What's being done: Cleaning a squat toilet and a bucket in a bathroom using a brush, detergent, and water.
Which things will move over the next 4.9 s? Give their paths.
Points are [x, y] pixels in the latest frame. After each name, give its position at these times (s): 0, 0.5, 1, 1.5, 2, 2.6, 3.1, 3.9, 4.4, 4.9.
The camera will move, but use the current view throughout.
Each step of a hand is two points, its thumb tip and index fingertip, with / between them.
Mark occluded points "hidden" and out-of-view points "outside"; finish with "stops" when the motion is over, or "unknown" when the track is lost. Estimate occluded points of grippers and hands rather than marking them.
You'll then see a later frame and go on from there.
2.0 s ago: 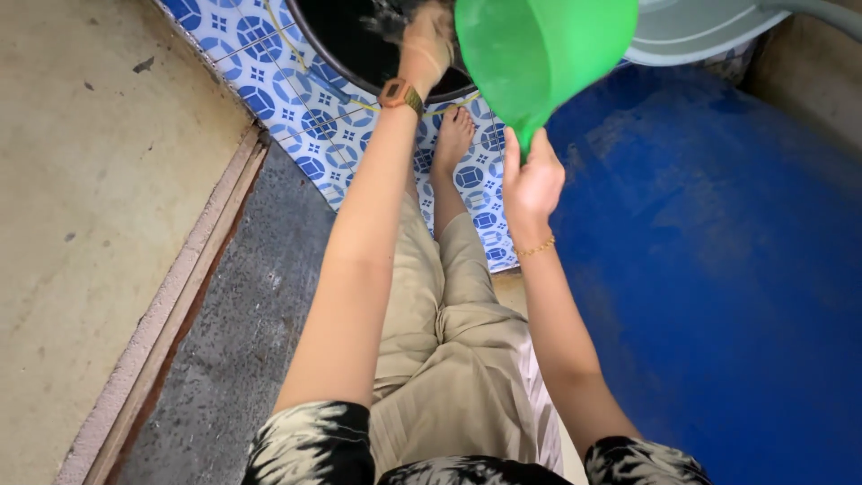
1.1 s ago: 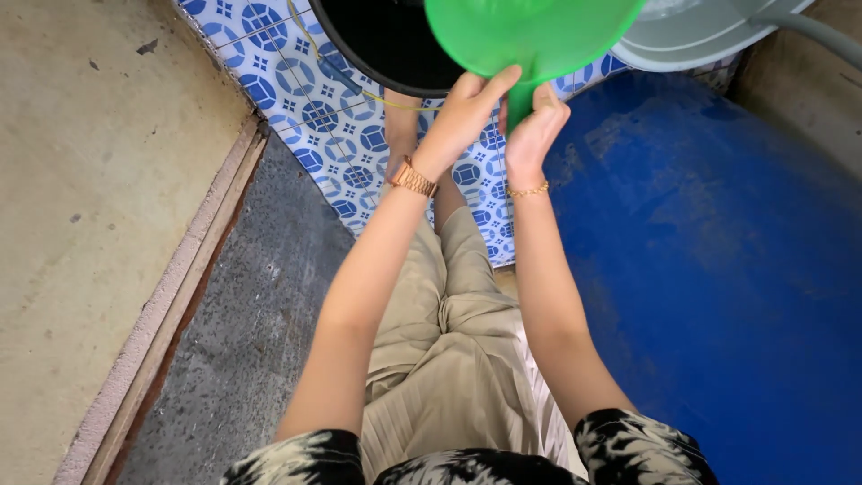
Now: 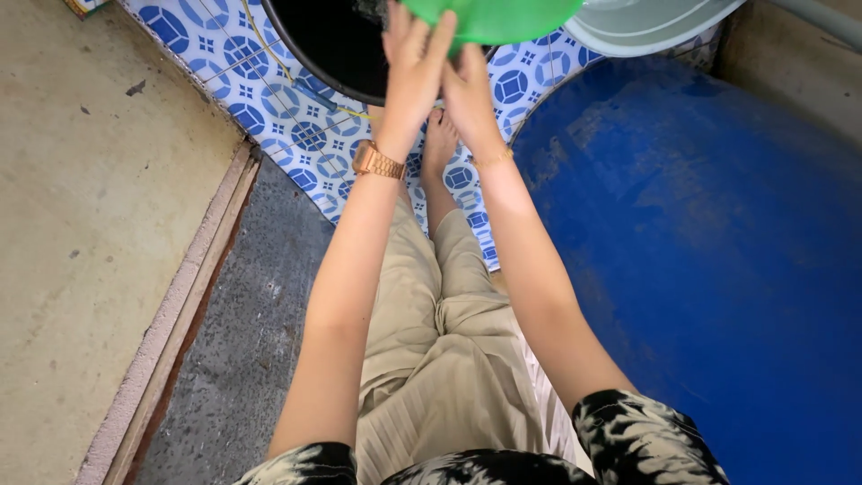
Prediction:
green plastic water dipper: [492, 13] outside outside stops
black bucket with yellow handle: [347, 34] [433, 10] [447, 11] [353, 50] [302, 103] [280, 118] [302, 82] [361, 182] stops
left hand: [452, 24]/[450, 10] [373, 49]/[321, 62] [370, 44]/[356, 57] [374, 82]/[362, 91] [387, 95]/[380, 98] [386, 108]/[381, 108] [292, 82]/[277, 79] [314, 136]/[289, 118] [411, 318]/[411, 304] [426, 323]/[416, 312]
right hand: [437, 52]/[444, 20] [619, 53]/[641, 34] outside [477, 91]/[483, 71] [442, 127]/[439, 111] [429, 130]/[426, 117] [399, 80]/[418, 69] [463, 202]/[485, 173] [431, 304]/[429, 292] [419, 369]/[422, 362]

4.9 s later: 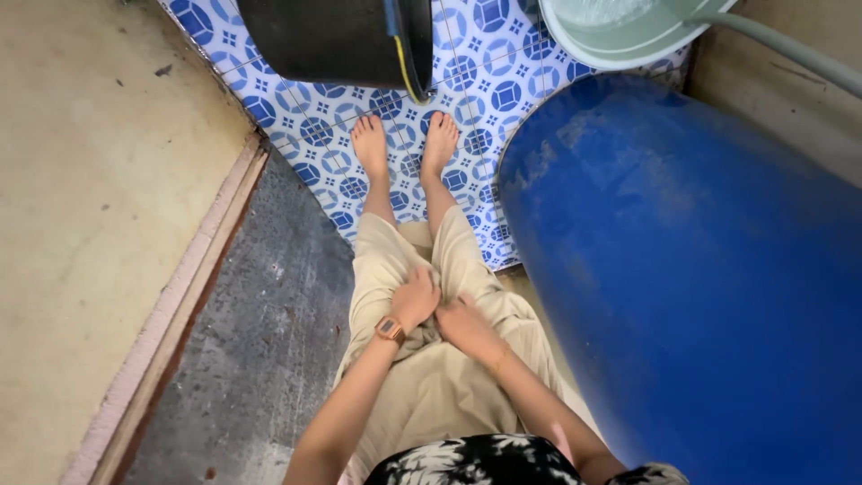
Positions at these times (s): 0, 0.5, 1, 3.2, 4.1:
left hand: [440, 284]/[429, 280] [448, 297]/[444, 298] [439, 263]/[437, 267] outside outside
right hand: [443, 322]/[445, 317] [420, 214]/[423, 199] [402, 168]/[408, 175] unknown

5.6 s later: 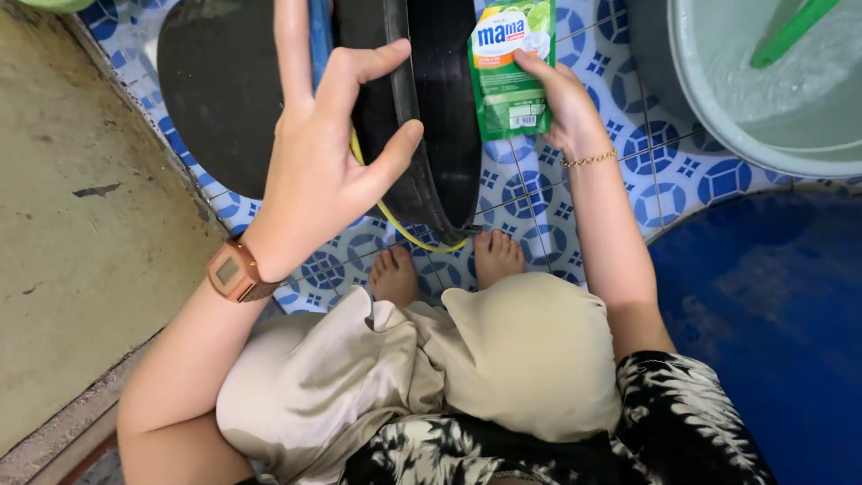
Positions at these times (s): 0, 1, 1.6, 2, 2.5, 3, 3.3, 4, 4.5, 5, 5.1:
black bucket with yellow handle: [323, 108] [344, 118] [342, 132] [337, 140] [332, 140] [317, 142] [317, 142] [338, 118] [337, 112] [338, 102] [338, 101]
green detergent pouch: [512, 70] [494, 104] [481, 125] [472, 130] [445, 138] [447, 148] [461, 132] [477, 96] [479, 89] [481, 80] [475, 85]
left hand: [411, 127]/[394, 62] [399, 162]/[379, 97] [387, 180]/[369, 122] [388, 177]/[369, 119] [387, 178]/[368, 126] [381, 180]/[361, 127] [379, 179]/[364, 125] [406, 156]/[393, 96] [411, 149]/[400, 90] [418, 137]/[405, 83] [417, 138]/[405, 83]
right hand: [519, 55]/[504, 54] [482, 111]/[492, 95] [470, 126]/[474, 108] [462, 129]/[462, 110] [429, 131]/[427, 117] [438, 146]/[436, 129] [450, 130]/[452, 110] [467, 85]/[472, 71] unknown

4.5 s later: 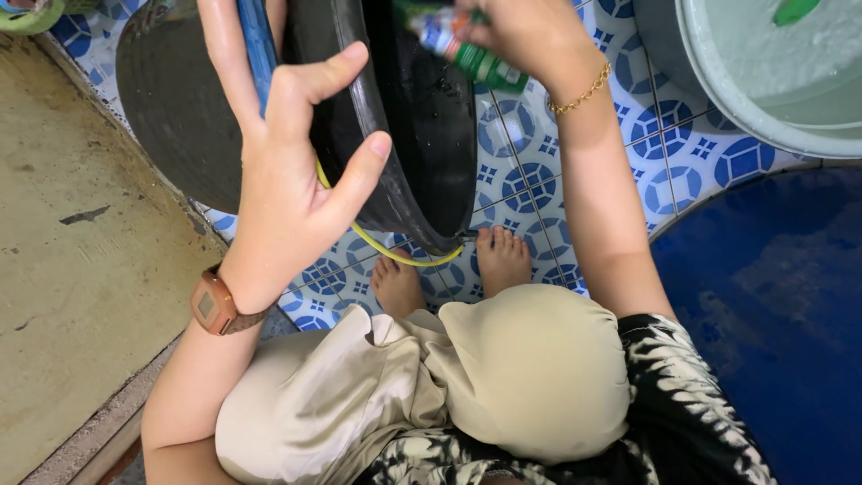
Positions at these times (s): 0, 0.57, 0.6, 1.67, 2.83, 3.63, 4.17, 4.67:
black bucket with yellow handle: [302, 101] [298, 92] [298, 91] [296, 42] outside [275, 0] [216, 50] [216, 42]
green detergent pouch: [455, 51] [459, 39] [452, 45] hidden outside stops
left hand: [379, 136]/[354, 71] [384, 122]/[357, 63] [383, 124]/[357, 63] [396, 83]/[371, 20] [398, 56]/[369, 8] [374, 11]/outside [347, 35]/outside [347, 29]/outside

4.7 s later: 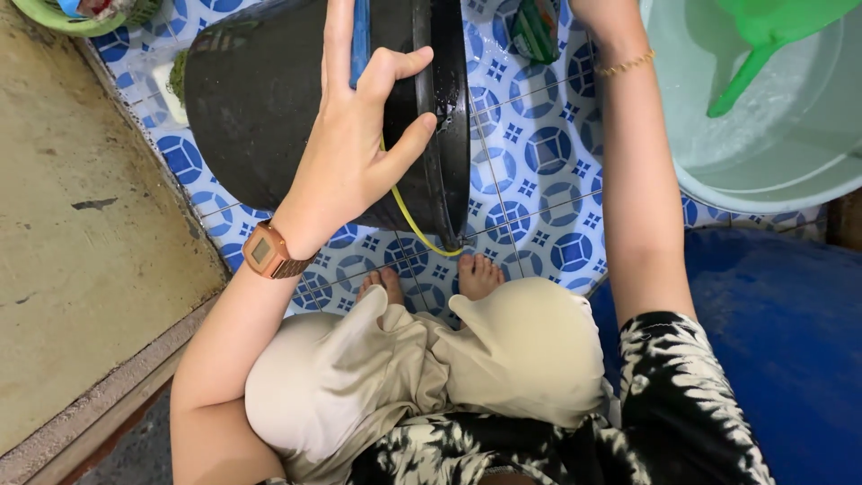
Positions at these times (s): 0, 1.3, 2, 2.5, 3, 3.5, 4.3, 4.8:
black bucket with yellow handle: [327, 108] [154, 272] [74, 319] [73, 323] [82, 314] [112, 303] [97, 301] [98, 308]
green scrub brush: hidden [257, 199] [251, 271] [269, 310] [273, 302] [264, 305] hidden hidden
left hand: [428, 119]/[423, 63] [168, 288]/[90, 239] [150, 312]/[64, 263] [137, 310]/[58, 270] [141, 302]/[78, 261] [166, 288]/[111, 247] [161, 303]/[91, 254] [164, 305]/[93, 259]
right hand: outside [283, 188]/[281, 173] [274, 271]/[249, 242] [290, 310]/[270, 276] [312, 307]/[293, 279] [281, 321]/[278, 300] [203, 238]/[191, 229] [181, 259]/[170, 255]

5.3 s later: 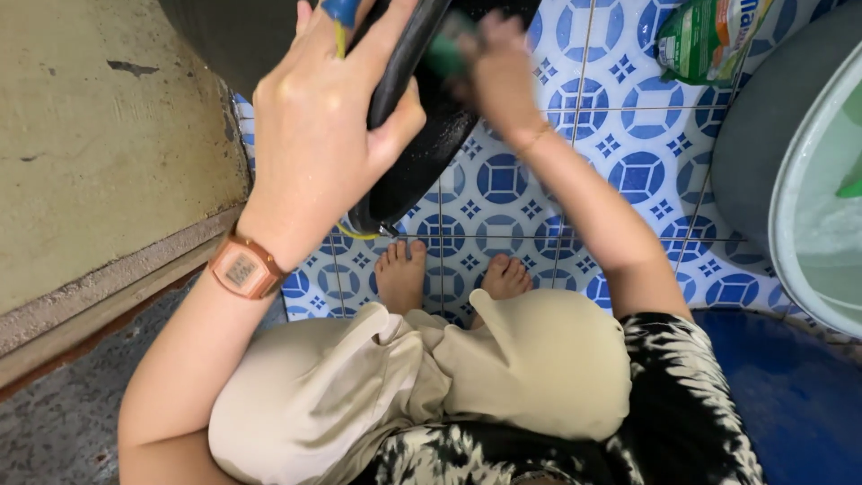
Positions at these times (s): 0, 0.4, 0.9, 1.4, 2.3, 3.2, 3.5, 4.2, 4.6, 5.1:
black bucket with yellow handle: [353, 61] [354, 70] [359, 73] [364, 75] [356, 65] [379, 52] [361, 53] [384, 81] [384, 75] [396, 75]
green scrub brush: [451, 47] [399, 174] [406, 165] [429, 119] [459, 32] [458, 38] [454, 53] [455, 72] [409, 170] [413, 168]
left hand: [400, 85]/outside [397, 64]/[394, 44] unknown
right hand: [455, 88]/[451, 27] [379, 179]/[375, 145] [398, 182]/[401, 133] [431, 149]/[442, 105] [462, 70]/[468, 14] [460, 79]/[465, 13] [455, 89]/[465, 32] [456, 110]/[463, 58] [391, 172]/[395, 135] [397, 177]/[402, 141]

